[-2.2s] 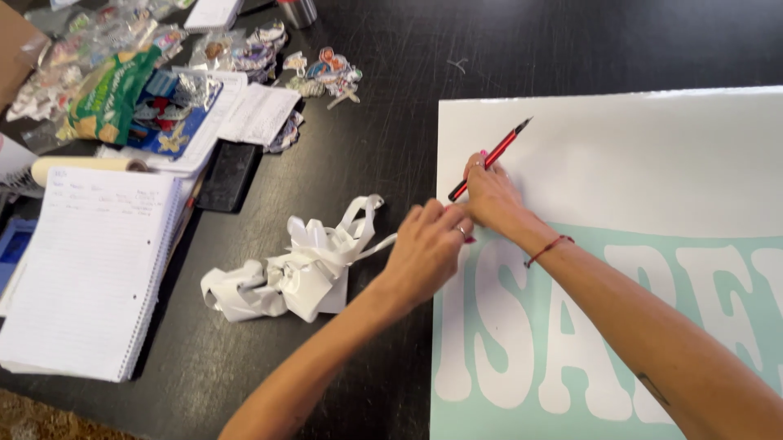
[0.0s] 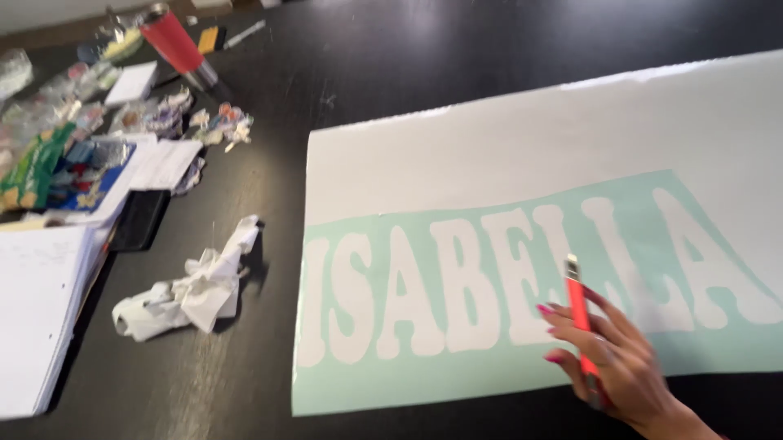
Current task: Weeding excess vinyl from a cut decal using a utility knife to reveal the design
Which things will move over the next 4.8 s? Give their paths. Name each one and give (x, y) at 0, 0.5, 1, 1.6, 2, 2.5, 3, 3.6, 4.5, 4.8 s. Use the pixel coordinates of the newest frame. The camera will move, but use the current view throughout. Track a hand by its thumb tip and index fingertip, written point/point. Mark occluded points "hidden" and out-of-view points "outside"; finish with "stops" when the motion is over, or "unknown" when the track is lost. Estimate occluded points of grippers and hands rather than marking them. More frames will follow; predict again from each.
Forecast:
red utility knife: (581, 328) outside outside outside (756, 56) (713, 95) (707, 104) (706, 95) (628, 128) (626, 130)
large ISABELLA decal sheet: (551, 238) (566, 275) (557, 261) (531, 249) (513, 241) (520, 244) (521, 268) stops
right hand: (550, 354)/(550, 329) (739, 273)/(750, 242) (752, 236)/(757, 231) outside/(754, 237) (749, 52)/(732, 54) (706, 92)/(687, 96) (714, 80)/(675, 113) (687, 101)/(679, 94) (617, 133)/(612, 141) (617, 135)/(611, 142)

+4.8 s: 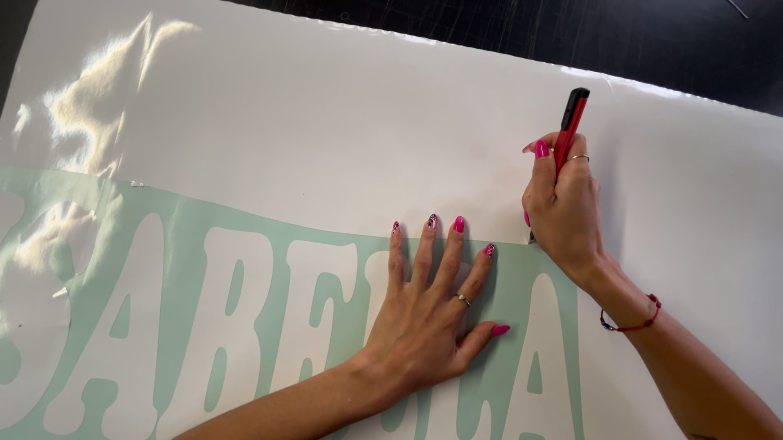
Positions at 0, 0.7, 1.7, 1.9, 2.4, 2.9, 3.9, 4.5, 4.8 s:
red utility knife: (562, 149) (552, 145) outside outside (687, 160) (662, 255) (655, 248) stops
left hand: (504, 326)/(489, 248) (503, 324)/(490, 248) (502, 335)/(489, 251) (503, 339)/(491, 258) (505, 348)/(497, 263) (529, 313)/(533, 247) (536, 302)/(547, 244) (539, 300)/(550, 243) (526, 300)/(552, 247)
right hand: (545, 151)/(534, 155) (537, 152)/(526, 156) outside outside (659, 145)/(646, 163) (613, 251)/(626, 247) (607, 241)/(625, 244) (608, 246)/(623, 246) (603, 245)/(615, 247)

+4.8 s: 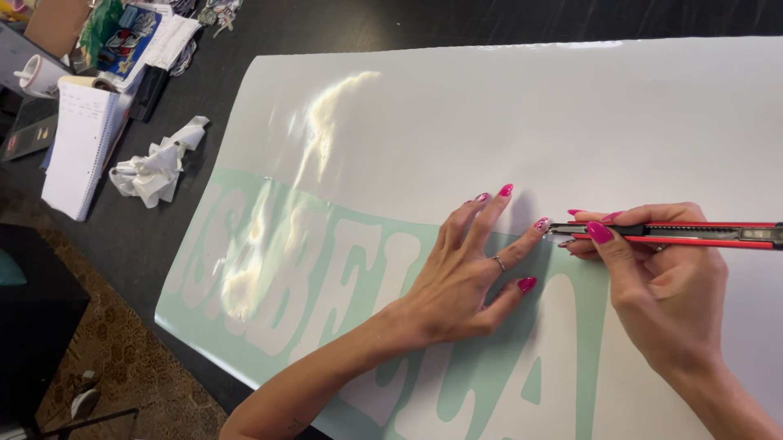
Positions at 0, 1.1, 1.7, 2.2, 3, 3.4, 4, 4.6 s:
red utility knife: (673, 232) (682, 217) (687, 191) (543, 82) (577, 78) (570, 77) (503, 105) (506, 106)
white excess vinyl section: hidden (494, 156) (466, 133) (440, 152) (474, 129) (436, 123) (407, 123) (415, 138)
left hand: (522, 284)/(545, 226) (460, 127)/(451, 136) (415, 141)/(404, 143) (422, 177)/(413, 179) (476, 102)/(463, 100) (415, 88)/(396, 98) (380, 81)/(375, 75) (405, 90)/(420, 118)
right hand: (598, 224)/(618, 228) (622, 205)/(648, 208) (672, 167)/(653, 183) (493, 99)/(499, 102) (544, 102)/(531, 104) (553, 112)/(533, 108) (479, 143)/(496, 131) (491, 141)/(485, 145)

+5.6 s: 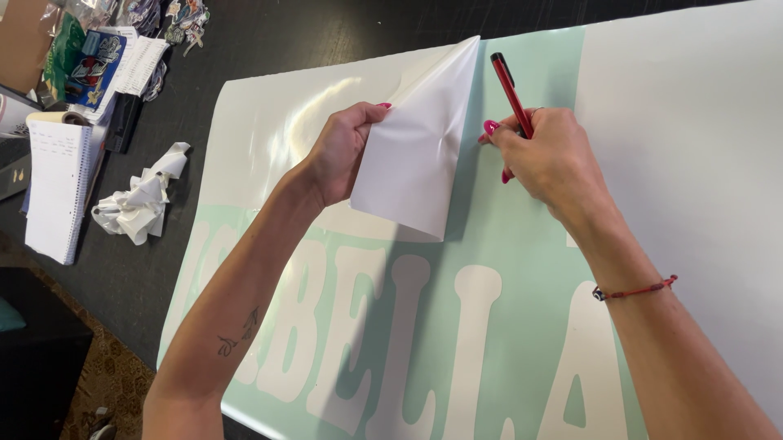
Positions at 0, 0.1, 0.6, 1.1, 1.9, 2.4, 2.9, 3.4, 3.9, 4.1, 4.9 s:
red utility knife: (514, 101) (515, 100) (512, 103) (488, 116) (486, 115) (490, 93) (437, 114) (475, 89) (482, 88) (486, 86) (512, 89)
white excess vinyl section: (416, 147) (412, 146) (409, 148) (399, 147) (391, 147) (407, 150) (402, 189) (450, 137) (449, 136) (450, 132) (466, 140)
left hand: (383, 112)/(406, 128) (381, 114)/(405, 130) (375, 115)/(400, 127) (364, 113)/(387, 119) (346, 114)/(364, 117) (384, 100)/(422, 126) (343, 138)/(405, 139) (376, 207)/(405, 185) (388, 209)/(409, 177) (387, 209)/(408, 178) (380, 210)/(402, 179)
right hand: (497, 138)/(488, 145) (495, 138)/(489, 145) (495, 140)/(487, 149) (485, 159)/(474, 161) (480, 155)/(468, 160) (455, 116)/(460, 133) (426, 154)/(427, 126) (456, 107)/(469, 115) (466, 109)/(476, 115) (467, 107)/(479, 111) (479, 105)/(501, 105)

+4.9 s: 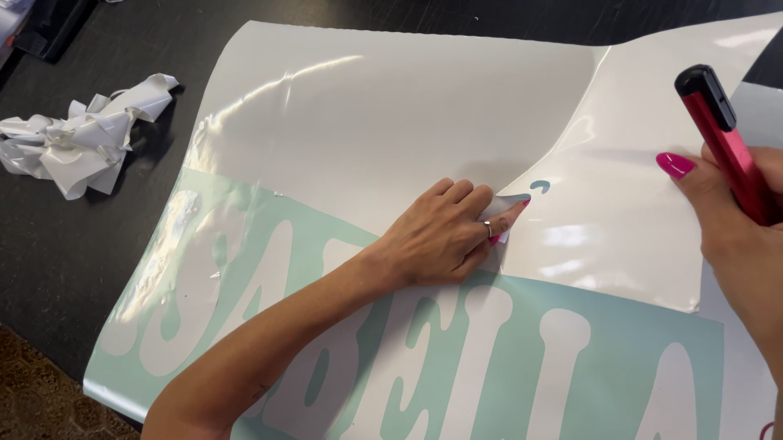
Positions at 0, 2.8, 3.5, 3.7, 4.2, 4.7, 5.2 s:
red utility knife: (729, 149) (726, 130) (729, 157) (732, 156) (742, 148) stops
left hand: (491, 233)/(525, 204) (504, 201)/(537, 178) (503, 198)/(540, 179) (502, 199)/(541, 179) (486, 202)/(529, 186) (469, 211)/(507, 198) (487, 205)/(525, 188)
right hand: (677, 154)/(693, 159) (688, 168)/(722, 150) (683, 170)/(707, 164) (690, 167)/(703, 165) (698, 164)/(721, 164) (694, 163)/(716, 163) (698, 166)/(714, 162)

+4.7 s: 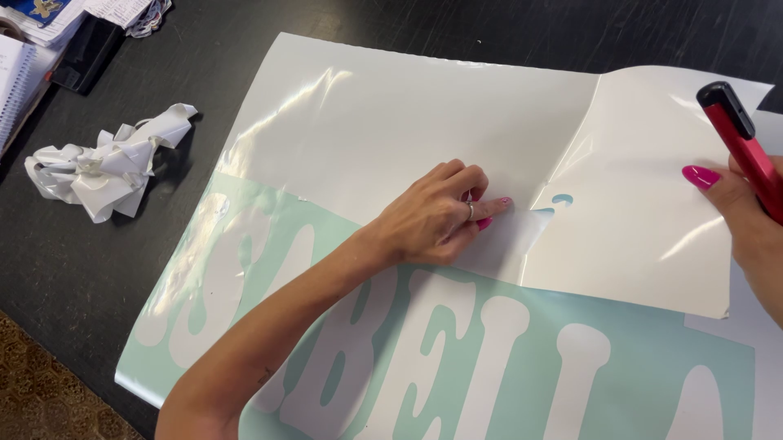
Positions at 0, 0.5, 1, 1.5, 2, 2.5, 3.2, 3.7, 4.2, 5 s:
red utility knife: (746, 153) (747, 155) (746, 150) outside (754, 169) outside (707, 173) (676, 175) (656, 176) (659, 176)
white excess vinyl section: (642, 196) (641, 197) (647, 195) (656, 200) (612, 200) (551, 170) (515, 155) (501, 159) (494, 157) (486, 153)
left hand: (476, 218)/(514, 205) (494, 212)/(531, 195) (620, 204)/(633, 129) outside/(755, 132) (679, 121)/(633, 130) (532, 125)/(576, 70) (512, 160)/(510, 114) (483, 152)/(493, 109) (474, 149)/(483, 106) (467, 144)/(474, 101)
right hand: (701, 166)/(723, 166) (704, 169)/(721, 165) (705, 156)/(710, 168) (746, 175)/(745, 234) (723, 206)/(670, 167) outside/(704, 164) (642, 158)/(648, 157) (625, 161)/(636, 166) (603, 164)/(612, 168) (606, 164)/(615, 167)

